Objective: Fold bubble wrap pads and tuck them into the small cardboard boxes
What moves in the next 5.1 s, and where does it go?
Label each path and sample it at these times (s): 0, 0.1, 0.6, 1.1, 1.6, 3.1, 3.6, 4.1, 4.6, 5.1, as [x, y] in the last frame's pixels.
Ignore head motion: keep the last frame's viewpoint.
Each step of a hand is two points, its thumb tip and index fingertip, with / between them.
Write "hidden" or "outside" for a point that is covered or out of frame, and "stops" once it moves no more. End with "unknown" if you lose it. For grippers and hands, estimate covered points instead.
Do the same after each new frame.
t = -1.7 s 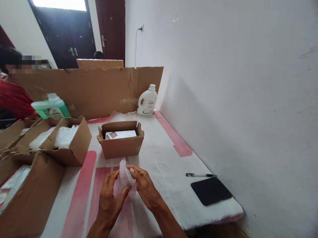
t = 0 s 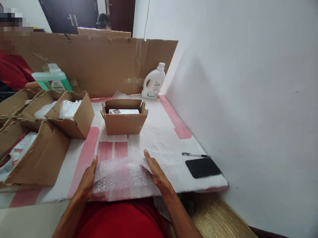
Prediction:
bubble wrap pad: [122, 177] [123, 178] [116, 181] [113, 182] [111, 184] [123, 162] [121, 164] [129, 169] [126, 180] [128, 167]
left hand: [98, 157]/[105, 166] [96, 158]/[102, 163] [110, 173]/[107, 179] [109, 167]/[110, 174] [105, 164]/[111, 173] [122, 160]/[122, 147] [110, 164]/[105, 150] [119, 197]/[118, 172] [99, 197]/[110, 190] [110, 172]/[109, 173]
right hand: [144, 150]/[148, 165] [147, 151]/[148, 166] [124, 186]/[129, 164] [117, 186]/[120, 169] [115, 189]/[119, 168] [117, 158]/[122, 144] [131, 156]/[138, 143] [139, 196]/[143, 166] [152, 192]/[145, 184] [149, 167]/[151, 176]

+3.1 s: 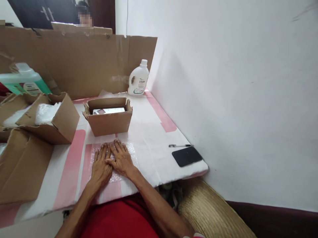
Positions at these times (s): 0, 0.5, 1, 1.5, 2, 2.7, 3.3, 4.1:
bubble wrap pad: [112, 163] [110, 165] [119, 168] [116, 180] [117, 166] [117, 164] [115, 163] [118, 174]
left hand: [111, 161]/[110, 148] [99, 166]/[93, 152] [110, 198]/[107, 173] [89, 202]/[100, 192] [98, 175]/[98, 176] [115, 182]/[119, 168] [106, 178]/[108, 165] [100, 189]/[100, 161]
right hand: [106, 159]/[110, 144] [120, 155]/[127, 141] [130, 193]/[132, 163] [142, 187]/[135, 181] [137, 163]/[140, 171] [107, 183]/[114, 160] [125, 173]/[130, 153] [116, 175]/[113, 175]

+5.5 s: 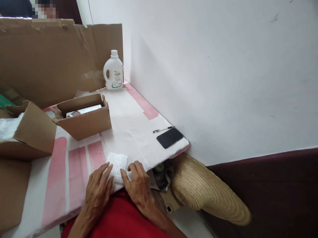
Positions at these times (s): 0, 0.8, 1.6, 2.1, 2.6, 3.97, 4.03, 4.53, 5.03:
small cardboard box holding a white carton: [83, 117] [83, 117] [83, 117] [83, 117] [83, 117] [85, 138] [71, 150] [13, 195] outside
bubble wrap pad: [117, 167] [117, 164] [90, 96] [77, 107] [79, 107] [83, 135] [70, 143] [8, 178] outside
left hand: [111, 178]/[112, 165] [117, 180]/[119, 172] [77, 150]/[78, 140] unknown
right hand: [122, 171]/[124, 171] [119, 177]/[122, 155] [104, 99]/[95, 95] [79, 109]/[82, 111] [95, 90]/[96, 90] [105, 119]/[101, 117] [92, 122]/[87, 121] [28, 143]/[31, 148] outside

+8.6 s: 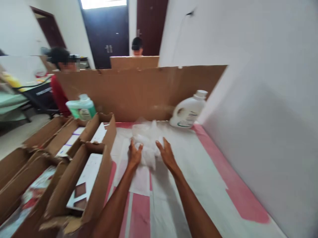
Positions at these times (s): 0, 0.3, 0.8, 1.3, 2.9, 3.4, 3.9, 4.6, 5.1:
small cardboard box holding a white carton: [82, 185] [82, 185] [82, 185] [82, 185] [102, 208] hidden hidden [135, 176] [135, 176]
bunch of bubble wrap pads: [148, 144] [147, 138] stops
bubble wrap pad: hidden hidden hidden hidden [156, 159] [155, 152] [173, 164] outside outside
right hand: [155, 141]/[160, 138] [150, 154]/[169, 147] [137, 156]/[146, 146] [140, 160]/[147, 158] [133, 202]/[132, 187] [151, 160]/[159, 149] [185, 155]/[182, 160] outside outside

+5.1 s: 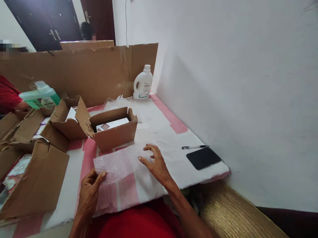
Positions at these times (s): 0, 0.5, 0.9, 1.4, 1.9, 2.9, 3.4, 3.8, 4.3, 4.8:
bubble wrap pad: [117, 165] [110, 189] [111, 172] [131, 185] [127, 174] [126, 181] [122, 190] [122, 175] stops
left hand: [106, 172]/[105, 170] [106, 181]/[100, 192] [89, 173]/[91, 176] [109, 168]/[108, 171] [124, 188]/[126, 173] [100, 211]/[109, 191] [97, 206]/[105, 194] [103, 187]/[100, 190] [104, 185]/[96, 175] [110, 194]/[108, 175]
right hand: [140, 157]/[143, 151] [113, 175]/[112, 171] [130, 172]/[125, 176] [111, 226]/[119, 216] [106, 189]/[110, 167] [156, 196]/[146, 176] [150, 189]/[145, 185] [147, 176]/[147, 181] [144, 174]/[145, 171] [133, 190]/[136, 167]

